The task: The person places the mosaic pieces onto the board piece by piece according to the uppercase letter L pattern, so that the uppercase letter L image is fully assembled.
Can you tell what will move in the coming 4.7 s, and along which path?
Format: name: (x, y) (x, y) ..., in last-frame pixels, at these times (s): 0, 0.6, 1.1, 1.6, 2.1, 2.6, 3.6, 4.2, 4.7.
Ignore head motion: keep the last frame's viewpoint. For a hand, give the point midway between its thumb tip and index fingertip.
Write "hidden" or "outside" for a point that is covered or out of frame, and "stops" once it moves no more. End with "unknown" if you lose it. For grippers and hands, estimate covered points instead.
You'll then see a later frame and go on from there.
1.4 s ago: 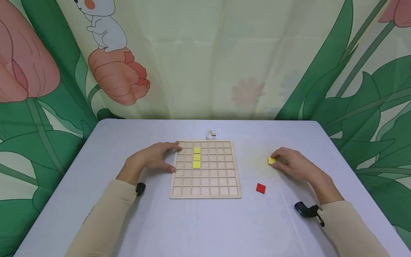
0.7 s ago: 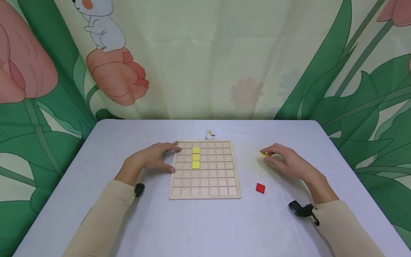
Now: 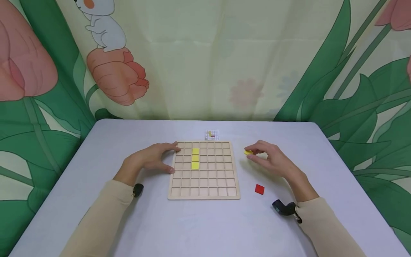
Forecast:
yellow square tile: (248, 152) (236, 153) (223, 153) (209, 158) (199, 167) (195, 171) stops
right hand: (250, 156) (237, 156) (224, 156) (210, 160) (201, 168) (195, 171) (207, 168) (237, 165) (261, 161)

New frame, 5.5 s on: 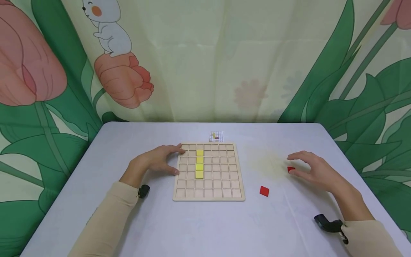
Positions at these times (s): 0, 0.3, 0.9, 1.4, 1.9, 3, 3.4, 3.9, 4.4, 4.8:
red square tile: (292, 170) (292, 170) (292, 170) (292, 170) (292, 170) (272, 159) (259, 156) (249, 159) (235, 160) (226, 161)
right hand: (293, 166) (299, 165) (298, 168) (298, 170) (294, 169) (274, 162) (262, 159) (251, 160) (236, 161) (227, 162)

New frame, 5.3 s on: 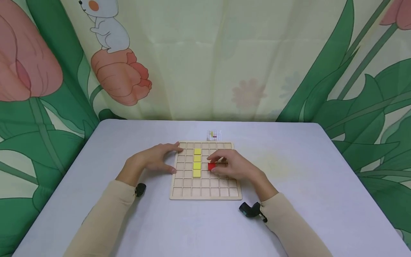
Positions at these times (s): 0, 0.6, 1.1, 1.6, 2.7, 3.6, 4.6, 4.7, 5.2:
red square tile: (211, 166) (207, 173) stops
red square tile: (262, 190) (262, 190) (262, 190) (262, 190) (262, 190) (262, 190) (260, 187) (260, 186) (255, 175)
right hand: (212, 166) (206, 172) (205, 174) (211, 172) (243, 174) (262, 186) (260, 189) (260, 187) (256, 177)

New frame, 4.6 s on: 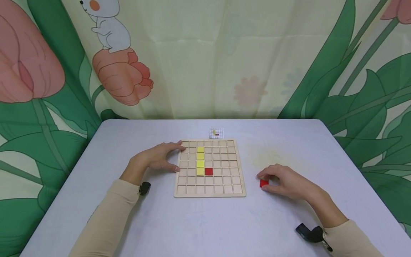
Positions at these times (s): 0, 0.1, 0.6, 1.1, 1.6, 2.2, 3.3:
red square tile: (264, 183) (263, 183) (258, 172) (248, 163) (233, 164) (221, 167) (218, 170)
right hand: (264, 185) (263, 184) (259, 173) (249, 164) (233, 165) (220, 167) (216, 171)

